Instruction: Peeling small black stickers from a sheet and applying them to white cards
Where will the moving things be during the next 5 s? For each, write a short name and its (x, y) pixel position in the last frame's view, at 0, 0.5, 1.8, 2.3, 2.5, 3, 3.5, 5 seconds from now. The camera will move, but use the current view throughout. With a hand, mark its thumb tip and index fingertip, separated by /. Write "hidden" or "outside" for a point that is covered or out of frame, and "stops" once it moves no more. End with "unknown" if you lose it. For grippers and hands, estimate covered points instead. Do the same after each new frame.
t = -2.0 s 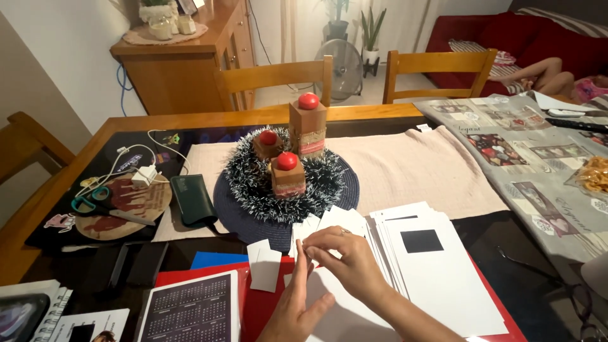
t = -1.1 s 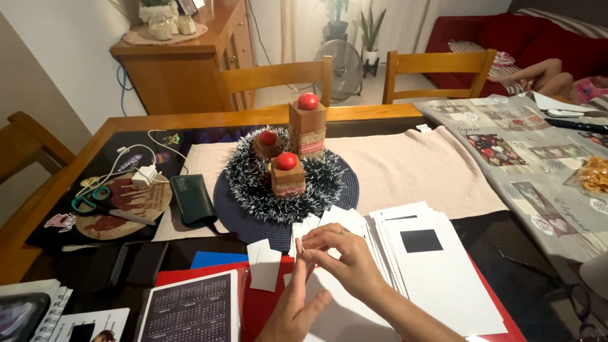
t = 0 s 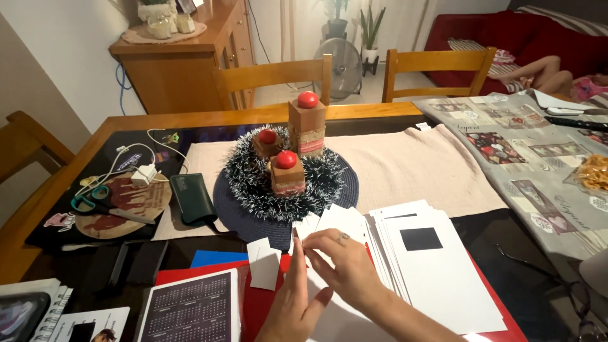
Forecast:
black rectangular sticker: (297, 239) (299, 250) (316, 238) (339, 285) (333, 289) (329, 293) (329, 292) (324, 292)
left hand: (329, 290)/(297, 239) (297, 264)/(298, 255) (291, 258)/(284, 242) (312, 322)/(292, 268) (309, 321)/(292, 273) stops
right hand: (308, 252)/(304, 247) (303, 262)/(303, 259) (343, 231)/(341, 233) (354, 263)/(349, 268) (346, 269)/(342, 273) (342, 270)/(336, 273) (343, 271)/(335, 274) (331, 291)/(327, 275)

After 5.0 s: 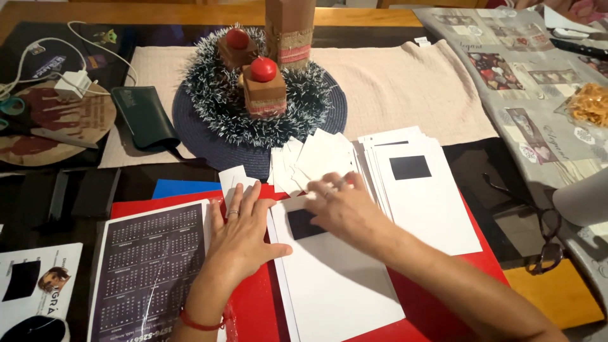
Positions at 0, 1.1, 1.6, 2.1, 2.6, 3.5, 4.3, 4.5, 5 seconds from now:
black rectangular sticker: (306, 223) (313, 221) (327, 206) (409, 167) (414, 167) stops
white card: (338, 267) (338, 267) (345, 251) (426, 199) stops
black rectangular sticker: hidden hidden hidden hidden (243, 199) (248, 177) (276, 162) (272, 165) (278, 169)
left hand: (288, 252)/(274, 205) (290, 252)/(275, 204) (299, 239)/(270, 181) (271, 210)/(263, 191) (209, 189)/(184, 157) (237, 183)/(218, 165) (258, 185)/(262, 166) (253, 186)/(257, 168) (279, 203)/(274, 175)
right hand: (314, 221)/(309, 206) (340, 229)/(343, 179) (363, 191)/(369, 194) (436, 154)/(448, 165) (346, 167)/(342, 153) (252, 166)/(259, 171) (295, 162)/(292, 154) (287, 167)/(298, 135) (284, 176)/(281, 167)

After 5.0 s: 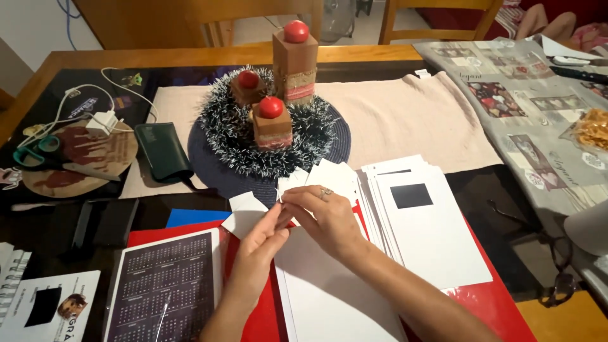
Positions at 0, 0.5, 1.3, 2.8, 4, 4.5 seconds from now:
left hand: (284, 231)/(279, 204) (290, 235)/(281, 196) (291, 238)/(285, 196) (296, 239)/(283, 195) (297, 240)/(284, 194) (300, 243)/(284, 195)

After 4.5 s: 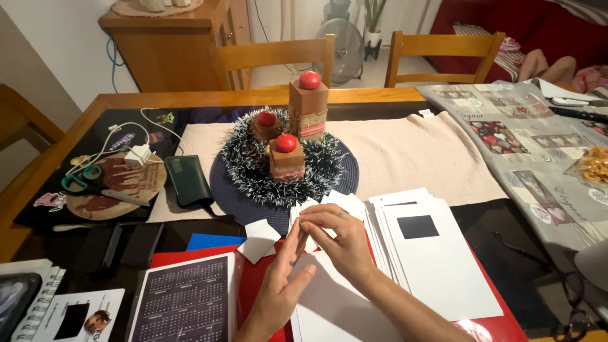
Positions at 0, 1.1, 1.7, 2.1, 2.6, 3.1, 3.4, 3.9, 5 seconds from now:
black rectangular sticker: (298, 219) (297, 220) (298, 220) (299, 219) (298, 219) (298, 220) (287, 234) (296, 230) (335, 202)
white sticker backing paper: hidden hidden hidden hidden hidden hidden hidden (322, 205) (334, 217)
left hand: (311, 267)/(297, 221) (310, 268)/(297, 224) (310, 267)/(298, 225) (308, 264)/(296, 221) (308, 264)/(297, 223) (308, 264)/(299, 223) (292, 247)/(295, 243) (283, 245)/(288, 254) (288, 244)/(291, 232)
right hand: (303, 225)/(299, 221) (304, 225)/(298, 222) (303, 227)/(299, 225) (304, 224)/(297, 223) (303, 225)/(298, 225) (307, 223)/(303, 223) (290, 244)/(292, 241) (342, 194)/(338, 202) (356, 198)/(353, 197)

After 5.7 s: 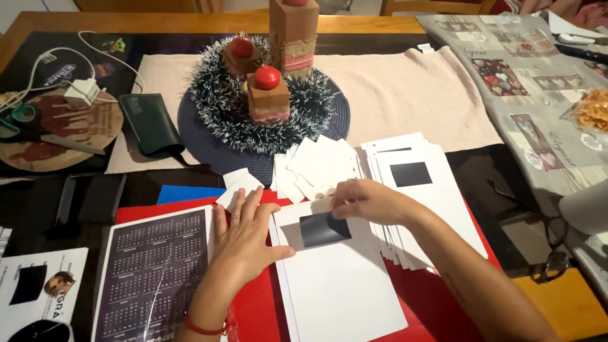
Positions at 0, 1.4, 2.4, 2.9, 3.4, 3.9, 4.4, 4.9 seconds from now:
black rectangular sticker: (325, 229) (314, 228) (309, 226) (313, 227) (313, 227) (315, 218) (387, 156) (409, 169)
white card: (340, 273) (340, 273) (340, 273) (340, 273) (340, 273) (345, 269) (406, 205) (430, 206)
left hand: (292, 253)/(279, 211) (291, 253)/(279, 210) (292, 252)/(280, 210) (291, 252)/(278, 210) (294, 252)/(282, 209) (285, 218)/(284, 218) (268, 193)/(279, 192) (255, 189)/(266, 187)
right hand: (334, 213)/(336, 217) (325, 214)/(327, 216) (304, 236)/(298, 218) (339, 229)/(334, 216) (308, 242)/(299, 199) (317, 220)/(322, 194) (422, 184)/(418, 179) (439, 189)/(468, 204)

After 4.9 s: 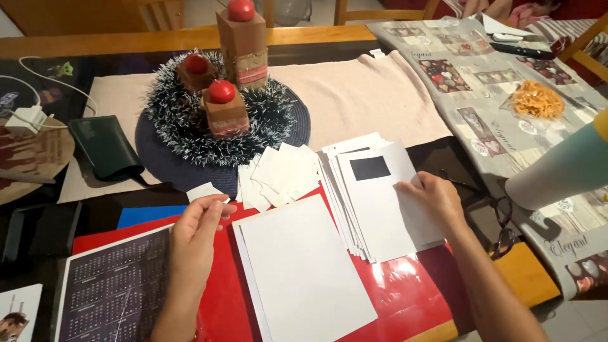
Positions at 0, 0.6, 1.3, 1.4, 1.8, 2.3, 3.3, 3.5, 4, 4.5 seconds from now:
black sticker with white backing: (204, 206) (204, 206) (204, 202) (203, 202) (216, 178) (234, 186) stops
left hand: (217, 204)/(229, 200) (153, 207)/(147, 193) (164, 203)/(165, 189) (164, 204)/(167, 189) (201, 202)/(195, 186) (259, 225)/(260, 196) (267, 233)/(239, 183) (271, 233)/(243, 185) (276, 234)/(240, 184) (272, 235)/(229, 183)
right hand: (399, 184)/(426, 196) (265, 211)/(263, 205) (209, 215)/(209, 218) (210, 215)/(213, 219) (229, 166)/(243, 174) (240, 198)/(242, 190) (238, 201)/(234, 192) stops

